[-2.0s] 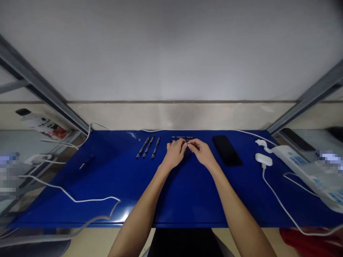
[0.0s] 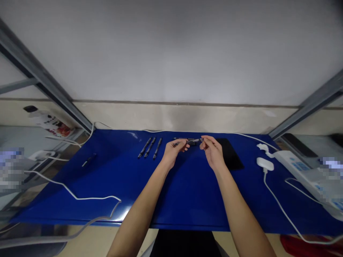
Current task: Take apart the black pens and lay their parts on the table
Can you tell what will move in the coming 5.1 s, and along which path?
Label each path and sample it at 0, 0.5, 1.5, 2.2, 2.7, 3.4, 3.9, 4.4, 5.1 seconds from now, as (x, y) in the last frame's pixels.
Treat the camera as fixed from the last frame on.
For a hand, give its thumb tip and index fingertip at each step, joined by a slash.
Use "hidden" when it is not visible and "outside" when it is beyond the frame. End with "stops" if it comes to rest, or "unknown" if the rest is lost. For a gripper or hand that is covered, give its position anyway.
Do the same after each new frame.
black pen: (190, 142) (198, 150) (202, 149) stops
left hand: (186, 141)/(188, 141) (200, 152)/(199, 161) (190, 144)/(201, 156) stops
right hand: (205, 138)/(202, 137) (213, 134)/(205, 145) (216, 137)/(214, 146) (216, 137)/(215, 145) (215, 138)/(215, 146) (216, 137)/(215, 146) stops

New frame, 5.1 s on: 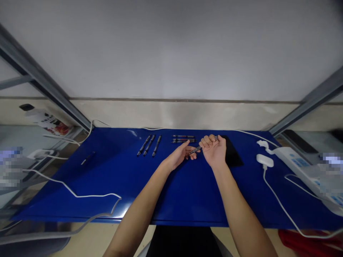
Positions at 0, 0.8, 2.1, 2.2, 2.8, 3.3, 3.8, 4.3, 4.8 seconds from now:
black pen: (201, 147) (201, 147) (175, 133) (168, 137) (160, 141) hidden hidden hidden hidden
left hand: (190, 140)/(201, 152) (190, 140)/(202, 153) (175, 134)/(177, 137) (171, 136)/(171, 138) (162, 141)/(158, 139) (156, 140)/(155, 140) (155, 141)/(148, 137) stops
right hand: (217, 134)/(216, 143) (217, 134)/(216, 144) (183, 150)/(184, 158) (184, 148)/(185, 156) (187, 145)/(189, 154) stops

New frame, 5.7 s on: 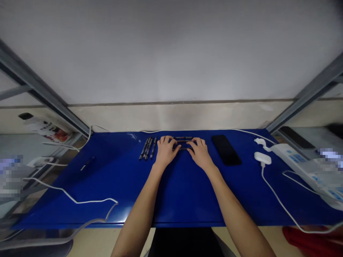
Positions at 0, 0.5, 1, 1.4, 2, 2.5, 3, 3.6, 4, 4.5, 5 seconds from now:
black pen barrel: hidden hidden hidden hidden hidden hidden (194, 145) (204, 140) (200, 139) stops
left hand: (180, 146)/(177, 144) (182, 148)/(182, 147) (183, 148)/(182, 150) (182, 145)/(182, 147) (182, 145)/(182, 148) (183, 146)/(182, 149) (181, 145)/(181, 148) (174, 141)/(174, 149) (177, 140)/(174, 148) (180, 141)/(175, 148) (176, 139)/(172, 148)
right hand: (189, 149)/(187, 145) (189, 148)/(186, 147) (186, 150)/(184, 153) (186, 146)/(186, 150) (186, 149)/(185, 140) (188, 146)/(187, 138) (189, 145)/(189, 138) (203, 138)/(202, 138) (200, 139)/(198, 138) (189, 143)/(190, 148) (192, 141)/(191, 148)

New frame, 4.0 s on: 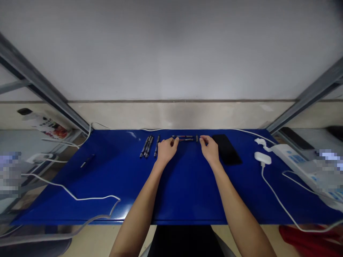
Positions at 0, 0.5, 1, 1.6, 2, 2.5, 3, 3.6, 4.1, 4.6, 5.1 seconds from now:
right hand: (201, 138)/(199, 138) (191, 142)/(191, 147) (193, 140)/(192, 147) (192, 141)/(192, 144) (193, 140)/(192, 145) (193, 140)/(192, 145) (193, 140)/(192, 146) (192, 141)/(191, 144) (193, 140)/(192, 146) (192, 141)/(191, 143) (190, 142)/(189, 146)

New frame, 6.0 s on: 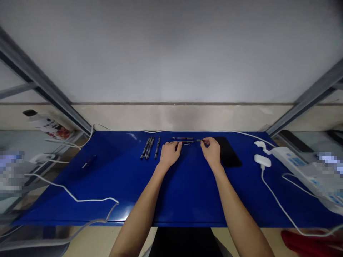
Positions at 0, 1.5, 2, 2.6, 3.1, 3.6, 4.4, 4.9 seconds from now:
black pen: (182, 144) (184, 143) (187, 146) (185, 146) (187, 146) (187, 148) (188, 147) (180, 139)
black pen barrel: (203, 141) (194, 143) hidden hidden hidden hidden hidden hidden
left hand: (182, 143)/(179, 148) (186, 146)/(184, 148) (186, 146)/(187, 146) (185, 143)/(184, 148) (186, 146)/(186, 150) (190, 150)/(189, 151) (190, 149)/(190, 148) (182, 139)/(185, 142)
right hand: (202, 141)/(202, 141) (193, 141)/(195, 141) (191, 142)/(192, 151) (187, 146)/(189, 152) (188, 144)/(191, 155) (190, 143)/(194, 155) (191, 142)/(195, 152) (190, 140)/(184, 148)

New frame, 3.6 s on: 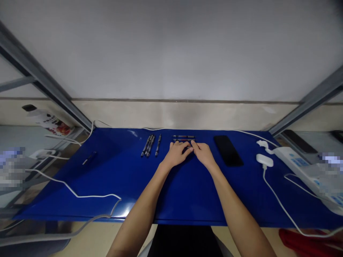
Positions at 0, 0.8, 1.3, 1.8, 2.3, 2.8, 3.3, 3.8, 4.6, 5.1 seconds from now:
black pen: (188, 146) (190, 145) (181, 137) (187, 139) (194, 141) (204, 145) (208, 144) (207, 144) (210, 149) (209, 146)
left hand: (192, 149)/(190, 150) (192, 147)/(191, 146) (184, 137)/(187, 140) (184, 138)/(183, 137) (193, 148)/(188, 147) (195, 148)/(194, 153) (185, 145)/(183, 149) (186, 147)/(185, 150) stops
right hand: (191, 141)/(195, 153) (193, 140)/(197, 151) (191, 139)/(185, 146) (201, 136)/(196, 137) (202, 135)/(198, 135) (208, 133)/(205, 134) (212, 132)/(206, 131) (210, 132)/(207, 136) (223, 135)/(219, 147) (222, 135)/(218, 146)

